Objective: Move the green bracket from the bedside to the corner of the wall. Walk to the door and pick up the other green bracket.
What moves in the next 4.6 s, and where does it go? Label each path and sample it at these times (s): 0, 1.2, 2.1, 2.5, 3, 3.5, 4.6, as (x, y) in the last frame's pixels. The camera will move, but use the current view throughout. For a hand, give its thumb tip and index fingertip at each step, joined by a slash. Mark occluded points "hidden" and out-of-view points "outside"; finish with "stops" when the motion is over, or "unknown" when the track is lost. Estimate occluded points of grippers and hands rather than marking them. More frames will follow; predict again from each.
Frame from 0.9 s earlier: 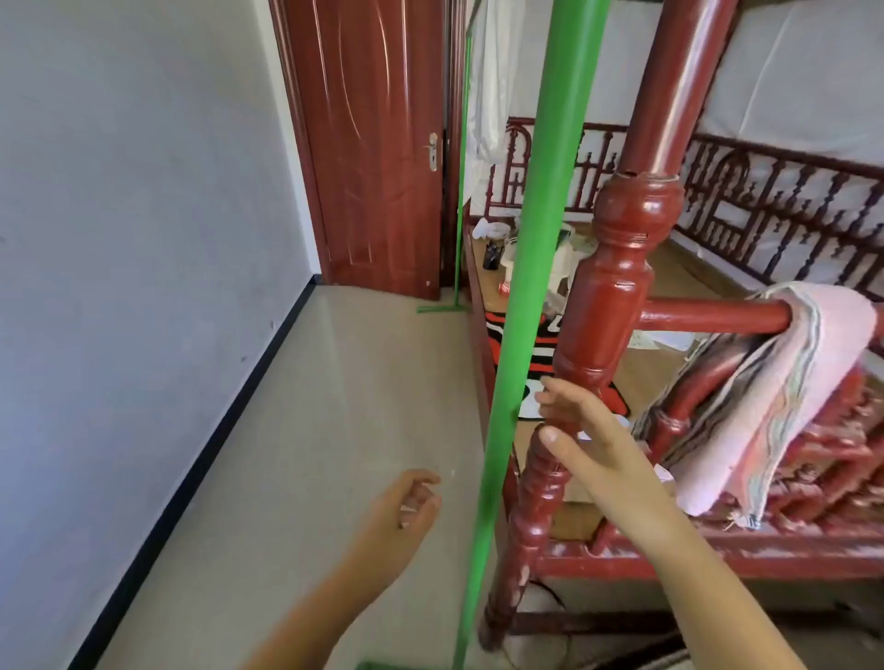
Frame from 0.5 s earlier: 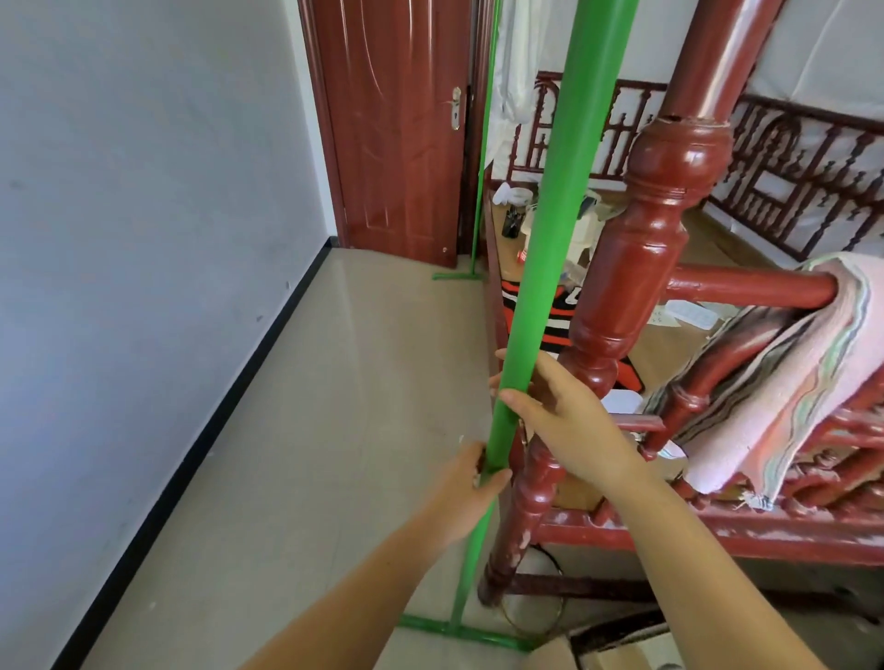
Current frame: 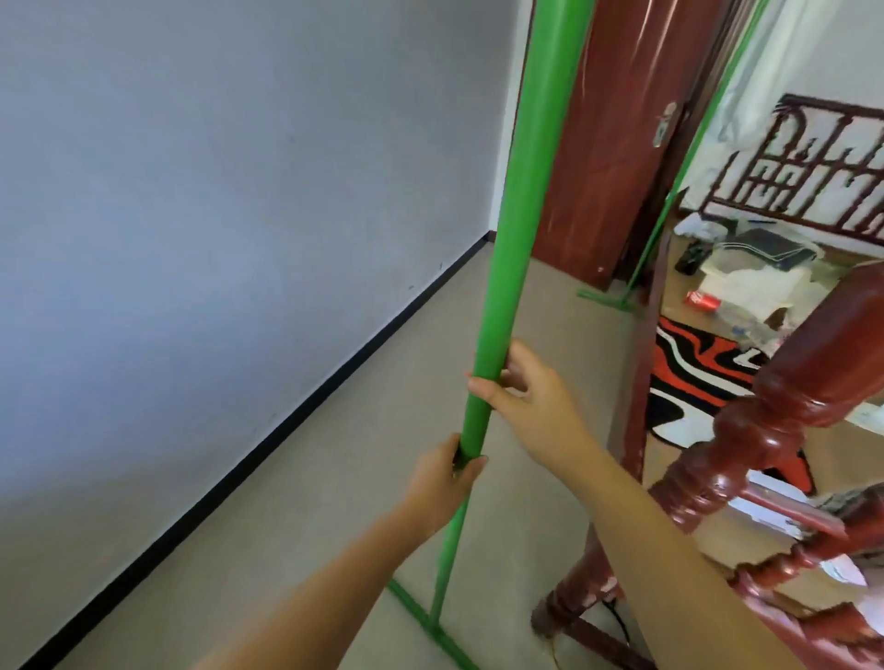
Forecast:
green pole bracket with T-shaped foot: (493, 345) outside (121, 597) stops
left hand: (486, 454)/(474, 459) outside outside outside (322, 421)/(324, 389) (436, 300)/(442, 281) (583, 203)/(587, 190)
right hand: (466, 378)/(472, 366) outside outside (239, 585)/(258, 528) (498, 446)/(510, 414) (552, 329)/(569, 321) (670, 208)/(680, 206)

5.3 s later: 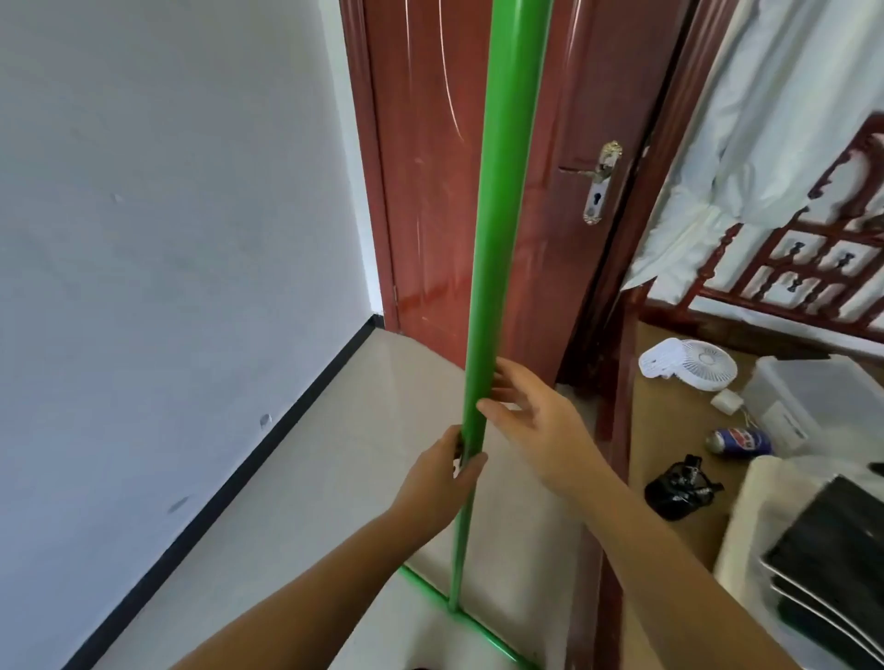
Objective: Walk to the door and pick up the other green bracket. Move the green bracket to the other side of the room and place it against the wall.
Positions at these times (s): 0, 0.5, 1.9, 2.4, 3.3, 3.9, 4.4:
green pole bracket with T-shaped foot: (485, 325) (379, 285) (97, 247) (61, 258) (55, 268) (85, 253) (78, 247)
left hand: (487, 452)/(478, 431) (405, 397)/(401, 398) (175, 291)/(163, 303) (164, 308)/(160, 316) (149, 308)/(138, 318) (171, 294)/(159, 305) (176, 293)/(165, 304)
right hand: (477, 403)/(471, 360) (385, 343)/(372, 319) (135, 246)/(116, 247) (125, 251)/(109, 251) (112, 251)/(86, 255) (140, 237)/(113, 241) (142, 236)/(114, 240)

